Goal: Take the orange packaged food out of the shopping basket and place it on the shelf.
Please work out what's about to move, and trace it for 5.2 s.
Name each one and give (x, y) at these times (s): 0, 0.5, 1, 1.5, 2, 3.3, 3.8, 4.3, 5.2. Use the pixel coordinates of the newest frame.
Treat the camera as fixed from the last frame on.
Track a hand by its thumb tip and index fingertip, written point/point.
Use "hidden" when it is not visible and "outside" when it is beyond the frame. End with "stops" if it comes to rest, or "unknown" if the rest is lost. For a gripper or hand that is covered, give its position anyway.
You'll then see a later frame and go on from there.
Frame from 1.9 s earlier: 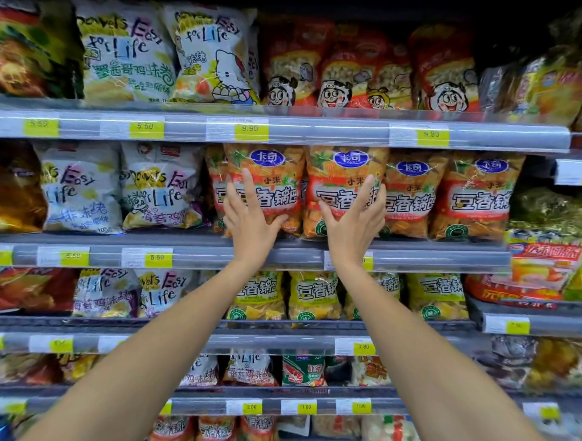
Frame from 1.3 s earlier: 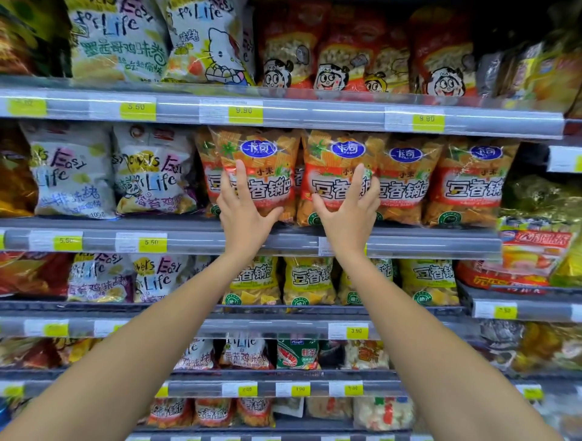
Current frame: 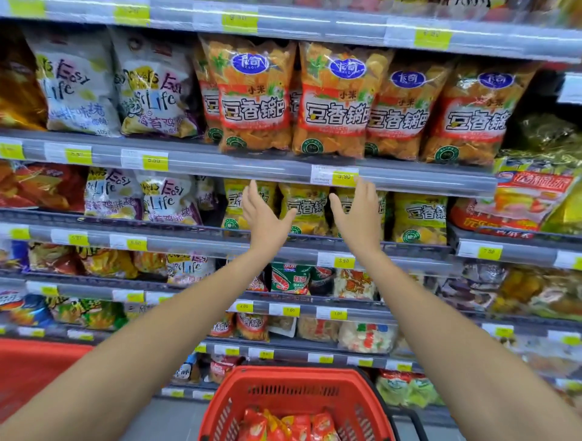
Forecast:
orange-red snack bag: (254, 427) (254, 427) (254, 427) outside outside outside outside (265, 367) (285, 172)
orange-red snack bag with bee cartoon: (277, 430) (277, 430) (277, 430) (277, 430) (273, 431) (287, 429) (302, 418) (330, 375) (397, 177)
left hand: (294, 206)/(252, 180) (289, 339)/(267, 324) outside/(251, 439) outside outside outside outside (271, 376)/(246, 359) (298, 179)/(258, 161)
right hand: (333, 191)/(355, 175) (326, 337)/(331, 335) outside outside outside outside outside (337, 391)/(345, 383) (412, 195)/(418, 183)

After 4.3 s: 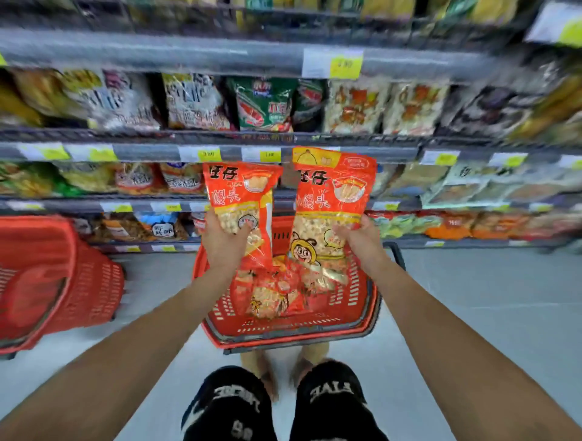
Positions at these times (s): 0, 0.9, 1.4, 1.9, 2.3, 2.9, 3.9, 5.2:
orange-red snack bag: (242, 212) outside hidden hidden hidden hidden hidden hidden
orange-red snack bag with bee cartoon: (327, 215) outside hidden hidden hidden hidden hidden hidden
left hand: (252, 221)/(219, 206) outside unknown
right hand: (330, 228)/(338, 220) outside unknown

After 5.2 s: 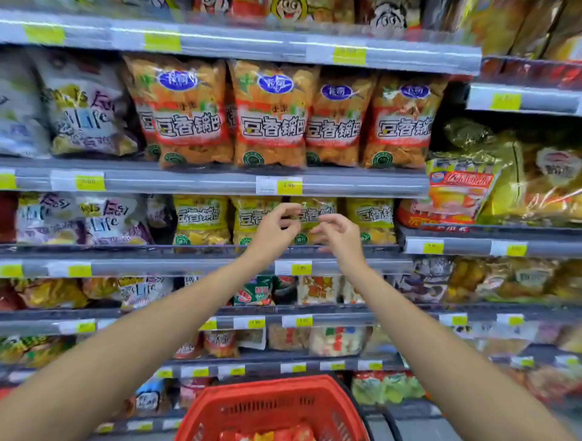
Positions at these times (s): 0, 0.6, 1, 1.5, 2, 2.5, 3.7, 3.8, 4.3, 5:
orange-red snack bag with bee cartoon: hidden outside outside outside outside outside outside outside (262, 344) (315, 163)
orange-red snack bag with bee cartoon: hidden outside outside outside outside outside outside outside (335, 369) (432, 172)
left hand: (298, 223)/(304, 207) (254, 398)/(249, 388) outside outside outside outside outside outside/(244, 440) (262, 372)/(248, 335) (314, 199)/(293, 152)
right hand: (322, 225)/(317, 222) (314, 403)/(309, 402) outside outside outside outside outside outside (336, 407)/(332, 377) (416, 217)/(424, 183)

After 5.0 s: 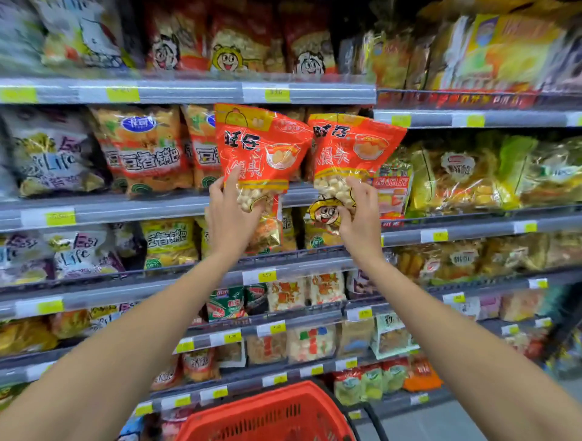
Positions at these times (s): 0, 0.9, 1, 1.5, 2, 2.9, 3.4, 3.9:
orange-red snack bag with bee cartoon: (257, 173) (274, 25) (278, 23) (292, 23) (292, 30) (291, 20) hidden hidden
orange-red snack bag with bee cartoon: (346, 171) (338, 32) (337, 29) (338, 34) (333, 43) (339, 27) hidden hidden
left hand: (262, 202)/(240, 166) (279, 29)/(251, 9) (285, 25)/(257, 5) (291, 22)/(269, 10) (308, 68)/(285, 28) (280, 90)/(269, 74) (246, 257)/(249, 252) (225, 416)/(224, 403)
right hand: (342, 207)/(343, 180) (350, 26)/(348, 4) (351, 24)/(349, 2) (347, 43)/(345, 17) (337, 63)/(332, 39) (307, 87)/(306, 78) (274, 244)/(269, 243) (271, 400)/(264, 398)

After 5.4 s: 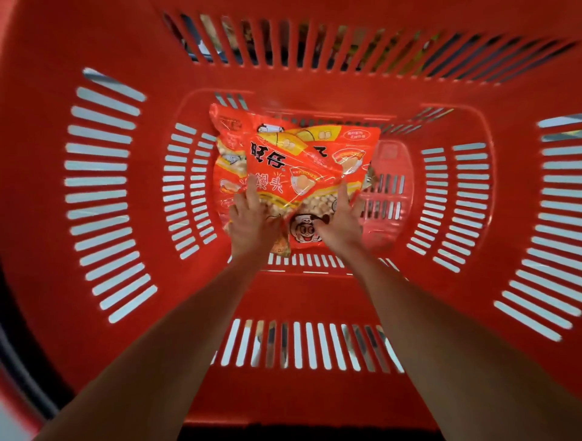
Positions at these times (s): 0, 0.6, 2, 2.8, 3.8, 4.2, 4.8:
orange-red snack bag with bee cartoon: (280, 182) (250, 177) hidden hidden hidden hidden hidden
left hand: (285, 215)/(248, 174) (262, 205)/(217, 171) unknown
right hand: (320, 227)/(345, 177) (315, 207)/(357, 169) unknown

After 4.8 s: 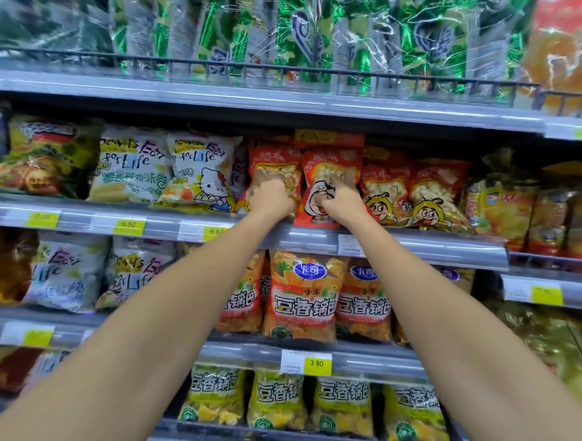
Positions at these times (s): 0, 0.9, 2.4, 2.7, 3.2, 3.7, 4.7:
left hand: (285, 200)/(279, 196) (303, 331)/(296, 305) outside outside outside outside outside
right hand: (316, 195)/(330, 176) (324, 318)/(329, 304) outside outside outside outside outside

